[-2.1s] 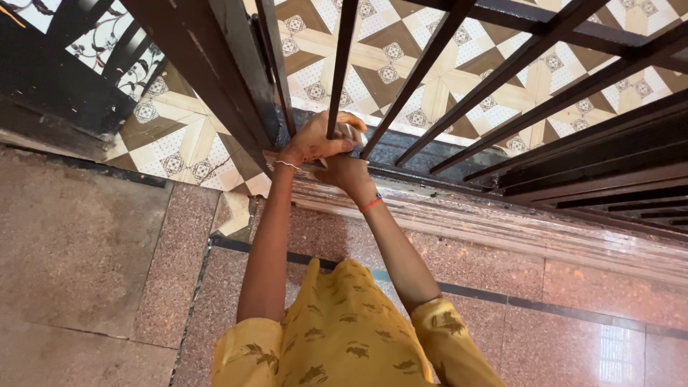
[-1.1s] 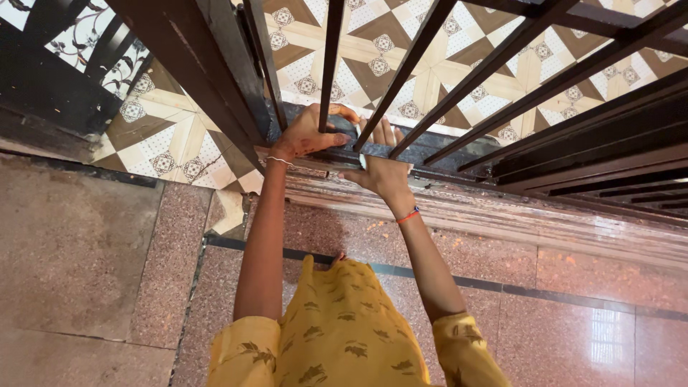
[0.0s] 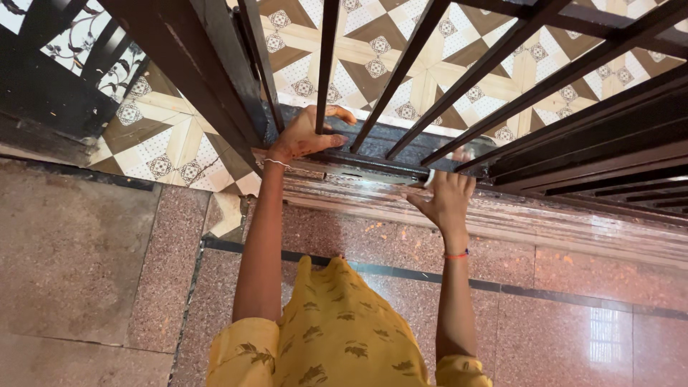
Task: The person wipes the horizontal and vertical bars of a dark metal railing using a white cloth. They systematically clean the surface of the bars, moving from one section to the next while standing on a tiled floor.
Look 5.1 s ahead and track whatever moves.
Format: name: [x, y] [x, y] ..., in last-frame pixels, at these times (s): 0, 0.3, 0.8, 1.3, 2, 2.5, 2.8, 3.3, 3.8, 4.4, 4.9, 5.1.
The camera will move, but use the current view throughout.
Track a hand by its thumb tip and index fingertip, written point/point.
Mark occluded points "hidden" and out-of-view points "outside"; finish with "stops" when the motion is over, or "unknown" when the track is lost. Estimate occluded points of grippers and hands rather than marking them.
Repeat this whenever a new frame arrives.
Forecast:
white cloth: [443, 180] [464, 189] [440, 182] [360, 166] [348, 163] [339, 159] [376, 169] [437, 179] [446, 180] [394, 174] [348, 165] [349, 165]
right hand: [405, 196]/[441, 151] [403, 186]/[450, 144] [377, 190]/[410, 161] [308, 193]/[317, 150] [283, 149]/[287, 111] [295, 163]/[314, 131] [331, 172]/[349, 132] [393, 176]/[421, 146] [418, 176]/[437, 179] [346, 165]/[374, 137] [294, 156]/[314, 135] [297, 158]/[293, 139]

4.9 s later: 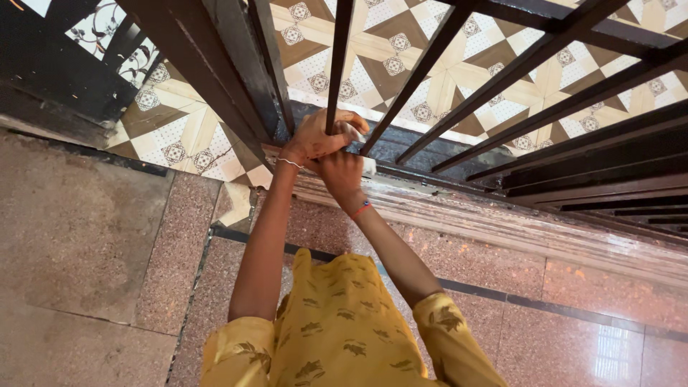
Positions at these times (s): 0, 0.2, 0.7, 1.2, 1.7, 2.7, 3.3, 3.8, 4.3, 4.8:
white cloth: [361, 166] [362, 166] [364, 167] [366, 168] [422, 180] [467, 204] [409, 187] [358, 169] [344, 162] [356, 161]
right hand: [308, 153]/[329, 133] [309, 156]/[307, 136] [304, 156]/[311, 136] [313, 167]/[339, 134] [366, 179]/[411, 133] [402, 184]/[466, 173] [348, 195]/[400, 164] [303, 205]/[323, 144] [296, 188]/[308, 146] [300, 164]/[310, 131]

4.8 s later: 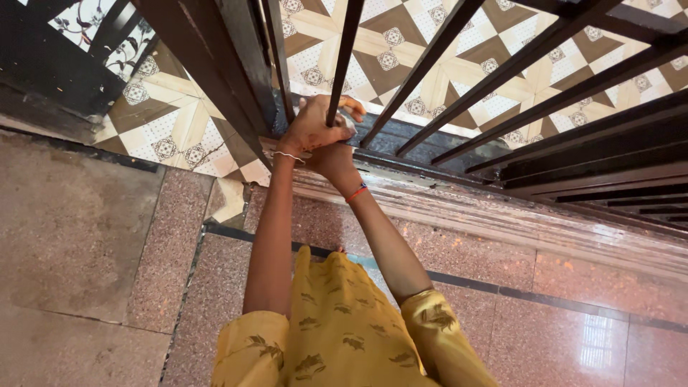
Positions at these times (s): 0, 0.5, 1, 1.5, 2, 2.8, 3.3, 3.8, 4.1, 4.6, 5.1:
white cloth: [355, 155] [369, 153] [452, 171] [474, 181] [462, 184] [374, 164] [345, 156] [344, 153] hidden hidden hidden
right hand: [299, 158]/[308, 125] [328, 172]/[348, 113] [393, 180]/[428, 125] [415, 180]/[455, 133] [399, 185]/[449, 164] [321, 202]/[361, 142] [298, 189]/[308, 139] [302, 150]/[306, 120] [293, 140]/[297, 109] [317, 160]/[322, 147] [365, 168]/[389, 121]

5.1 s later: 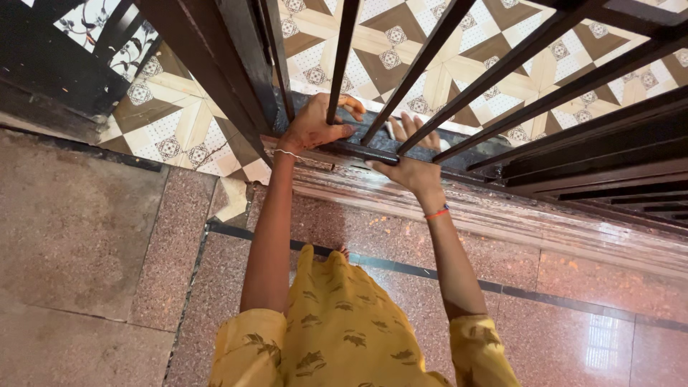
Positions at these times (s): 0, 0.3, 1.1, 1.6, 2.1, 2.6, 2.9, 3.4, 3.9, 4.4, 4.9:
white cloth: hidden hidden [472, 182] [462, 185] [389, 167] [345, 155] [345, 154] [344, 152] [357, 160] [431, 175] [462, 183]
left hand: [354, 133]/[361, 112] [355, 131]/[361, 112] [355, 131]/[361, 112] [353, 125]/[358, 117] [354, 125]/[359, 118] [341, 133]/[354, 124] [345, 141]/[357, 127] [346, 135]/[358, 117] stops
right hand: [366, 167]/[391, 120] [403, 174]/[434, 131] [438, 148]/[458, 133] [432, 159]/[442, 141] [356, 145]/[361, 129] [294, 166]/[305, 146] [283, 153]/[293, 123] [293, 167]/[303, 140] [315, 187]/[334, 139] [380, 186]/[415, 165] [407, 182]/[456, 140]

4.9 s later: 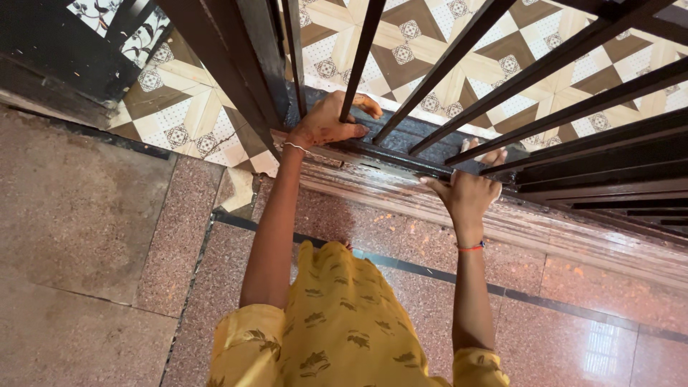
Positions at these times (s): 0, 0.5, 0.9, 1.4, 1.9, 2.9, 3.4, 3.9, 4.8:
white cloth: [477, 186] [485, 190] [472, 187] [470, 193] [433, 174] hidden hidden [366, 150] [415, 164]
right hand: [421, 183]/[474, 143] [424, 182]/[480, 147] [414, 194]/[462, 176] [405, 191]/[450, 178] [361, 189]/[410, 129] [306, 138]/[314, 101] [305, 137]/[314, 98] [312, 171]/[325, 130] [360, 179]/[384, 122]

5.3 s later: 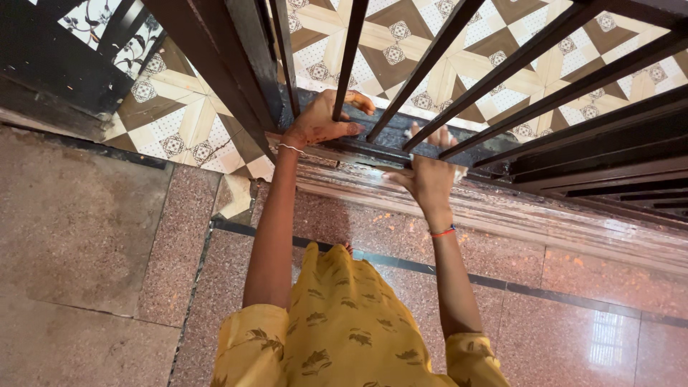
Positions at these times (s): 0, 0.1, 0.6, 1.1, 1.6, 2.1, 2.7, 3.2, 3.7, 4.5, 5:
white cloth: [449, 171] [461, 174] [483, 184] [481, 185] [483, 182] [474, 181] [443, 176] [419, 165] [381, 156] [352, 150] [358, 151]
right hand: [386, 182]/[415, 128] [397, 180]/[425, 130] [416, 177]/[467, 136] [411, 175]/[468, 135] [413, 172]/[468, 132] [410, 169]/[457, 139] [417, 172]/[424, 158] [370, 167]/[399, 140] [339, 169]/[358, 142] [304, 163]/[309, 139] [310, 166]/[317, 146]

